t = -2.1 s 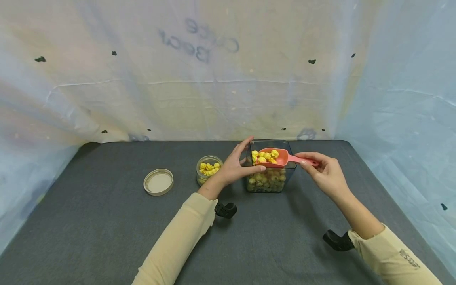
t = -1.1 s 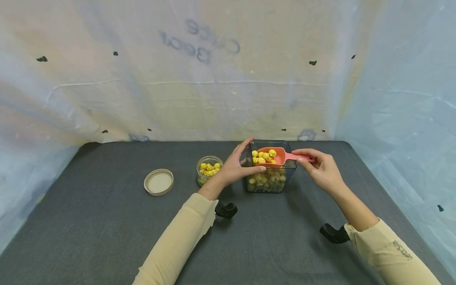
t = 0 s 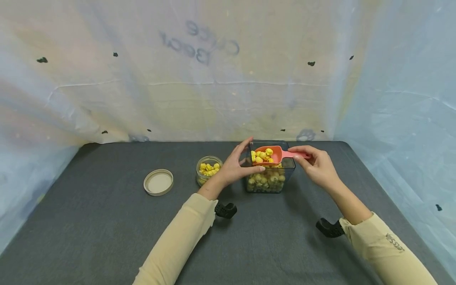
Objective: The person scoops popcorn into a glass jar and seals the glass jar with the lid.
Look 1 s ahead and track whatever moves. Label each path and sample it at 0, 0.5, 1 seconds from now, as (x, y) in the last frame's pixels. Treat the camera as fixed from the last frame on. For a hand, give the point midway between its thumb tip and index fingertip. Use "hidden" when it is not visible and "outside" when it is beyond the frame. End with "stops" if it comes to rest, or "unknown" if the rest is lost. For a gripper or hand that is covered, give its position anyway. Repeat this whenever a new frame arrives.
pink plastic scoop: (276, 155) (282, 155) (286, 155)
right hand: (289, 154) (296, 156) (302, 156)

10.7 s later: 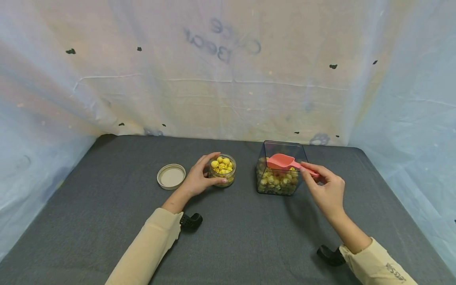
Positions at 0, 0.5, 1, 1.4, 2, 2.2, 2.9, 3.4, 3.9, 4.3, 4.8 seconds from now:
right hand: (301, 168) (299, 167) (300, 166) (312, 162) (316, 162) (311, 162) (285, 171) (265, 177) (246, 177) (237, 175) (232, 171)

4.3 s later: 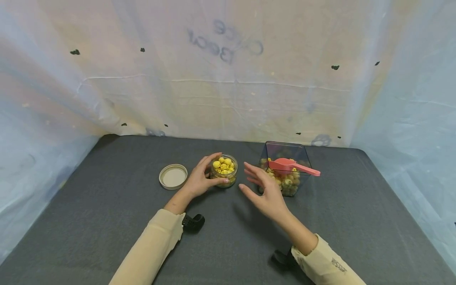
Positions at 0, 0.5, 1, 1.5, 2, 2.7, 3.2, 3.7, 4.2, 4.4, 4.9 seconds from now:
left hand: (221, 166) (221, 167) (221, 167) (221, 167) (220, 166) (219, 165) (218, 166) (202, 166) (187, 167) (182, 168) (175, 172)
right hand: (239, 175) (234, 171) (232, 170) (230, 169) (227, 168) stops

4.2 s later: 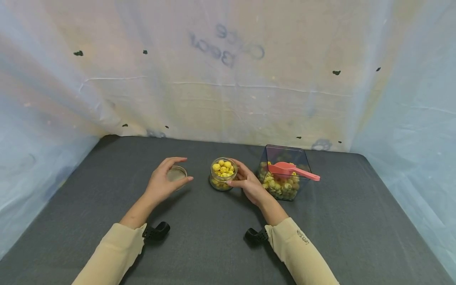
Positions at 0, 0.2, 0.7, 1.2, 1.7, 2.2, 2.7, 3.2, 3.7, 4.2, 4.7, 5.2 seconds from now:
beige round jar lid: (175, 175) (175, 175) (175, 175) (175, 175) (175, 175) (174, 178) (176, 178) (187, 173) (191, 173) (197, 172) stops
left hand: (186, 169) (182, 170) (174, 173) (169, 175) (167, 177) (168, 178) (170, 178) (181, 173) (186, 173) (192, 172) stops

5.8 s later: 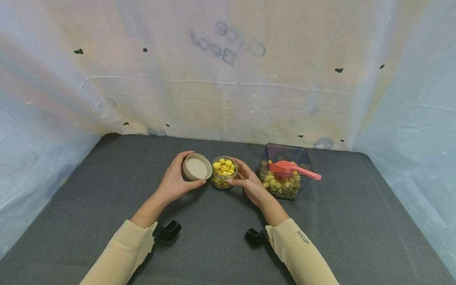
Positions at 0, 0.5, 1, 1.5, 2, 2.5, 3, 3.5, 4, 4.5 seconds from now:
beige round jar lid: (197, 168) (200, 165) (202, 163) (204, 162) (206, 162) (211, 161) (217, 162) (220, 162) (222, 162) (223, 164)
left hand: (196, 167) (200, 163) (201, 162) (202, 163) (206, 162) (209, 162) (213, 164) (216, 163) stops

